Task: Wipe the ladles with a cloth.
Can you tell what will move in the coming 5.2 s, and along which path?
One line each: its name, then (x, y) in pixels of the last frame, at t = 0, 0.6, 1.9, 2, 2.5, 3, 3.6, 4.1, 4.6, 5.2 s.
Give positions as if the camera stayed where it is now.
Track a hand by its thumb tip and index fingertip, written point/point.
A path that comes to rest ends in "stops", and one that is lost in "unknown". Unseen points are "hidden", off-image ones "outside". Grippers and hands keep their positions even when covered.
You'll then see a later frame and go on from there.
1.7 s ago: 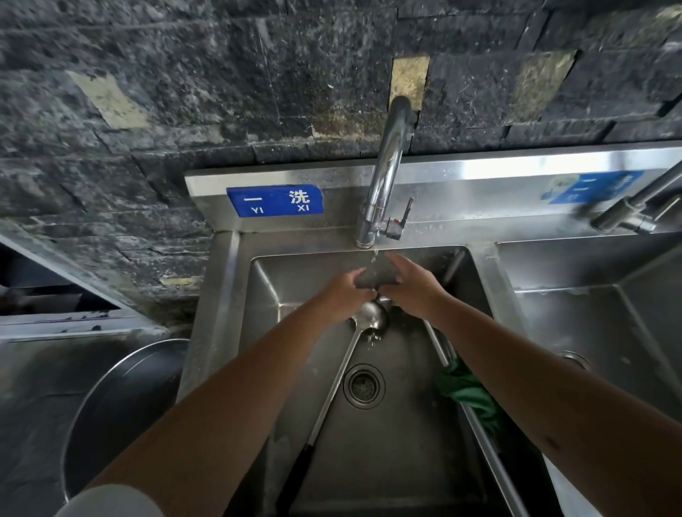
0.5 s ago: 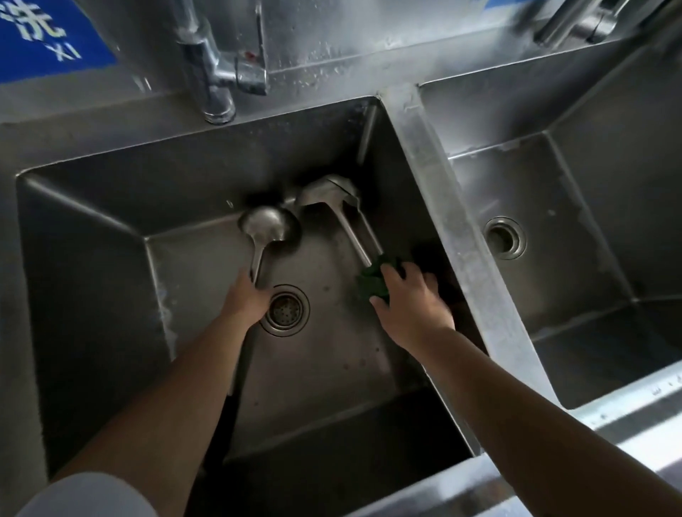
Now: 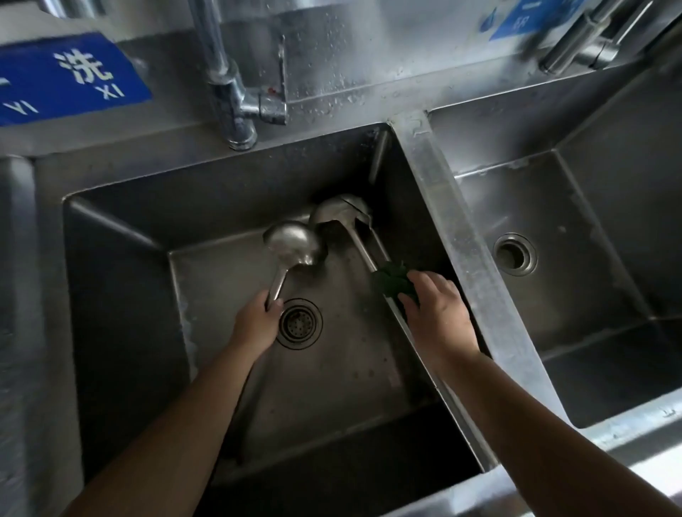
steel ladle with dark handle: (266, 309) (317, 347) outside outside hidden hidden (378, 498) (383, 393) (382, 376) outside
green cloth: (397, 281) (403, 200) (582, 264) (663, 319) hidden (444, 163) (491, 253) (448, 233) (456, 221) (460, 222)
left hand: (279, 299)/(277, 306) (340, 335)/(331, 341) (332, 484)/(276, 487) (349, 482)/(321, 420) (604, 491)/outside (492, 418)/(537, 493) (427, 285)/(461, 298) (395, 314)/(413, 323) (390, 322)/(403, 323) (659, 204)/outside
right hand: (405, 295)/(409, 276) (365, 260)/(400, 194) outside/(528, 158) unknown

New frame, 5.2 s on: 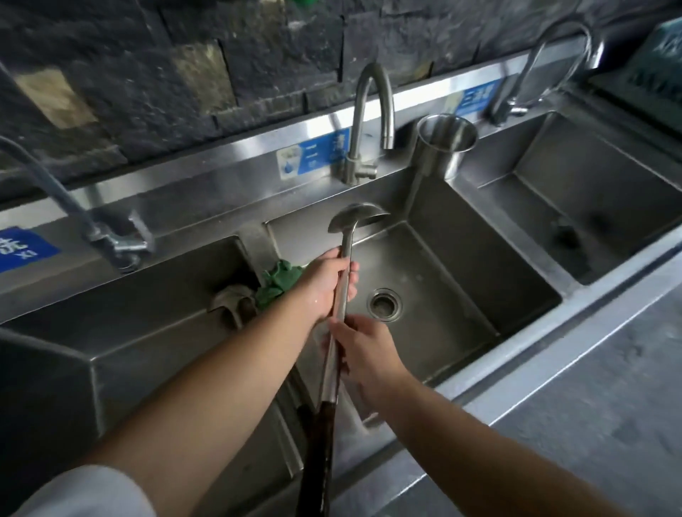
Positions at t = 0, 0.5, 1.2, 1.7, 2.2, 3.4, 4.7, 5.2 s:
steel ladle with dark handle: (336, 339) (411, 339) (389, 348) (377, 350) (318, 430) stops
long all-steel ladle: (266, 389) (266, 389) (266, 389) (266, 389) (266, 389) (162, 431) (169, 356) (163, 378)
green cloth: (279, 284) (279, 284) (279, 284) (279, 284) (279, 284) (279, 284) (272, 293) (206, 224)
left hand: (347, 266)/(352, 257) (396, 331)/(401, 320) (393, 340)/(397, 345) (378, 325)/(378, 340) (239, 342)/(241, 341) (182, 396)/(180, 400) (190, 330)/(197, 337) (195, 317)/(205, 327)
right hand: (328, 323)/(327, 336) (400, 332)/(392, 339) (385, 353)/(387, 352) (365, 338)/(375, 316) (244, 350)/(236, 335) (193, 394)/(183, 405) (277, 287)/(283, 277) (189, 257)/(199, 224)

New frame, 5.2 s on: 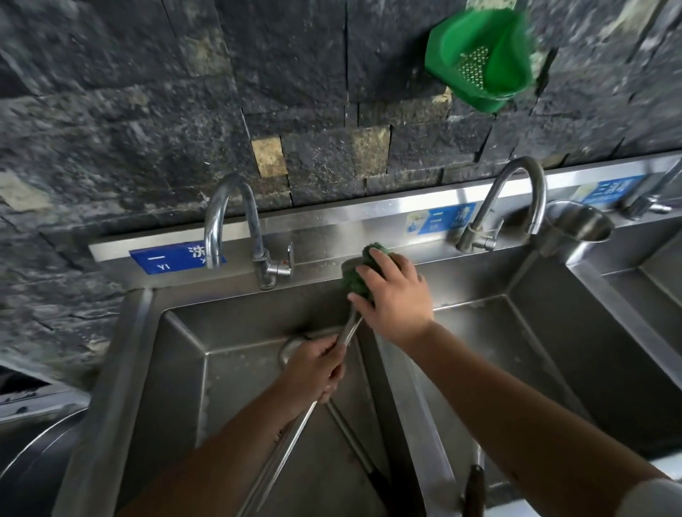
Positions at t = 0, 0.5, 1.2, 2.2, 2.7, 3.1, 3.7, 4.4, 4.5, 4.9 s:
long all-steel ladle: (318, 394) (295, 401) (309, 386) (303, 436) (316, 432) (310, 410) (286, 409) (340, 386) (363, 387) (466, 415)
green cloth: (369, 272) (373, 251) (351, 252) (355, 320) (350, 340) (390, 386) (390, 348) (392, 337) stops
left hand: (344, 348)/(346, 358) (321, 376)/(316, 398) (332, 363)/(338, 347) (332, 423)/(323, 427) (337, 411)/(333, 414) (331, 391)/(327, 389) (294, 374)/(306, 381) (357, 337)/(361, 334) (386, 330)/(393, 325) (493, 356)/(495, 358)
right hand: (353, 297)/(362, 270) (383, 234)/(381, 246) (339, 272)/(345, 252) (344, 336)/(332, 305) (361, 361)/(362, 351) (395, 392)/(395, 389) (368, 384)/(369, 348) (394, 372)/(394, 376) (395, 363)/(392, 383) (474, 383)/(474, 394)

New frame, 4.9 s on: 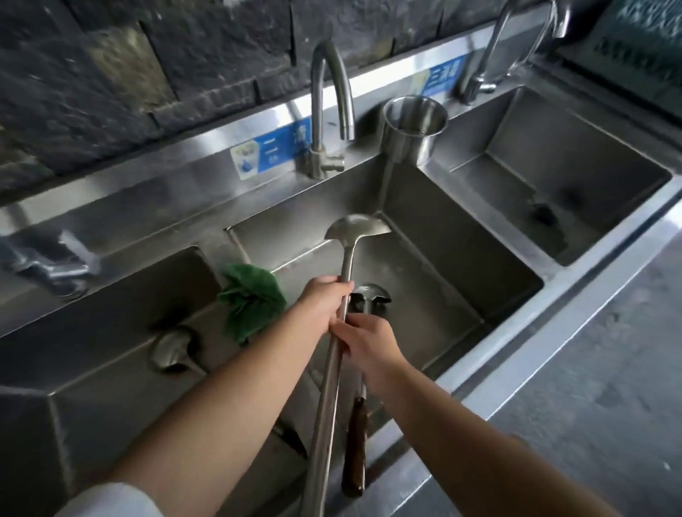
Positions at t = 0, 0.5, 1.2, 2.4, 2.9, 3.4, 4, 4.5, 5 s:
long all-steel ladle: (335, 357) (386, 369) (382, 387) (370, 335) stops
steel ladle with brown wooden handle: (245, 403) (245, 403) (245, 403) (245, 403) (243, 400) (191, 438) (103, 442) (115, 421) (95, 448)
green cloth: (252, 300) (252, 300) (252, 300) (252, 300) (252, 300) (252, 300) (252, 285) (247, 298) (207, 263)
left hand: (352, 286)/(353, 288) (386, 319)/(379, 312) (385, 335)/(387, 343) (185, 391)/(191, 395) (224, 391)/(230, 393) (175, 384)/(180, 386) (127, 376)/(131, 383) (141, 373)/(146, 387) (121, 382)/(133, 388)
right hand: (330, 324)/(330, 337) (378, 337)/(378, 343) (380, 345)/(377, 343) (200, 397)/(207, 386) (226, 399)/(235, 398) (170, 414)/(173, 418) (186, 327)/(200, 297) (225, 305)/(235, 284) (148, 292)/(178, 250)

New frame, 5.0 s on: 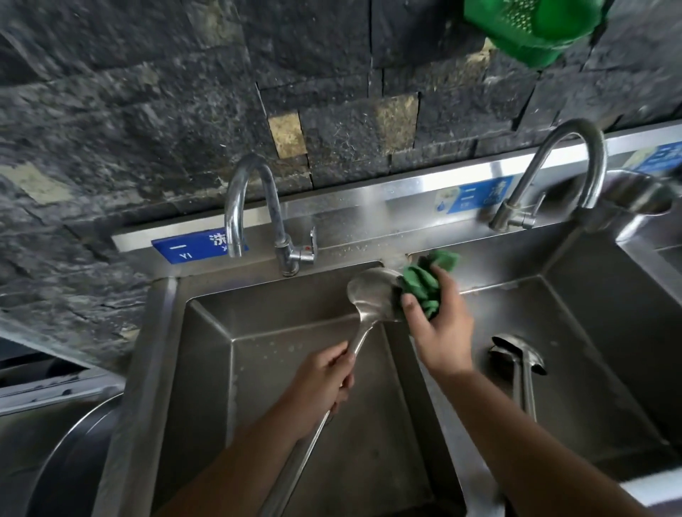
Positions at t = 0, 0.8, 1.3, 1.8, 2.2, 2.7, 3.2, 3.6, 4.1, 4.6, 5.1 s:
steel ladle with brown wooden handle: (332, 397) (313, 411) (319, 398) (335, 414) (336, 409) (336, 391) (326, 379) (342, 381) (443, 378) (545, 434) (542, 444)
green cloth: (426, 282) (414, 296) (408, 287) (371, 281) (379, 322) (421, 290) (400, 290) (407, 297) stops
left hand: (354, 354)/(359, 362) (334, 379)/(333, 391) (339, 360)/(345, 359) (359, 364)/(362, 381) (363, 356)/(362, 376) (348, 366)/(351, 376) (333, 365)/(336, 373) (352, 360)/(357, 367) (454, 332)/(467, 311) (548, 367)/(557, 373) (548, 394)/(547, 392)
right hand: (406, 294)/(426, 268) (387, 268)/(388, 277) (423, 263)/(417, 258) (357, 322)/(360, 284) (382, 347)/(386, 326) (418, 293)/(424, 282) (380, 319)/(387, 289) (404, 316)/(422, 280) (445, 357)/(440, 366) (546, 396)/(539, 396) (543, 401)/(538, 403)

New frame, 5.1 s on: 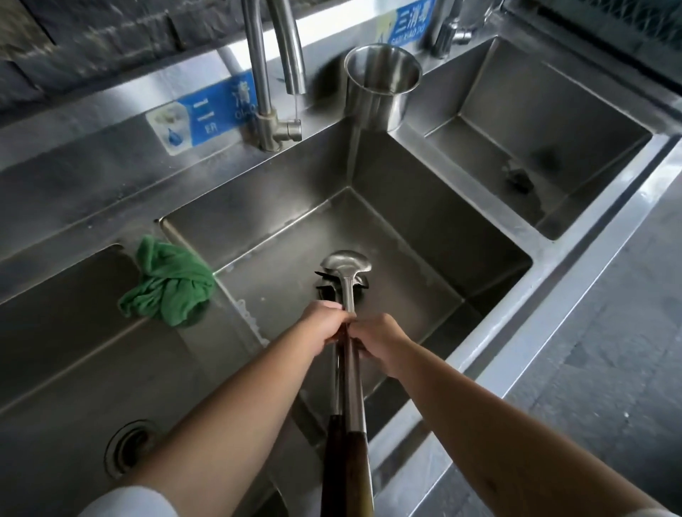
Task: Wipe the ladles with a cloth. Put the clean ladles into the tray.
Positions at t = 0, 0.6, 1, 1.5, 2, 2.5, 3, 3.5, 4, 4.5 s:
steel ladle with dark handle: (337, 394) (337, 394) (342, 382) (348, 389) (331, 419) outside hidden hidden hidden hidden
long all-steel ladle: (359, 394) (359, 394) (354, 386) (361, 394) (360, 415) hidden hidden hidden hidden hidden
steel ladle with brown wooden handle: (353, 384) (338, 382) (336, 385) (342, 390) (300, 395) (86, 490) hidden hidden hidden hidden
left hand: (355, 322)/(350, 325) (347, 318)/(340, 317) (343, 317)/(343, 328) (346, 312)/(351, 323) (309, 292)/(315, 290) (51, 324)/(94, 319) unknown
right hand: (350, 334)/(346, 339) (332, 327)/(336, 324) (328, 330)/(324, 344) (331, 328)/(329, 342) (305, 325)/(298, 331) (1, 443)/(26, 427) unknown

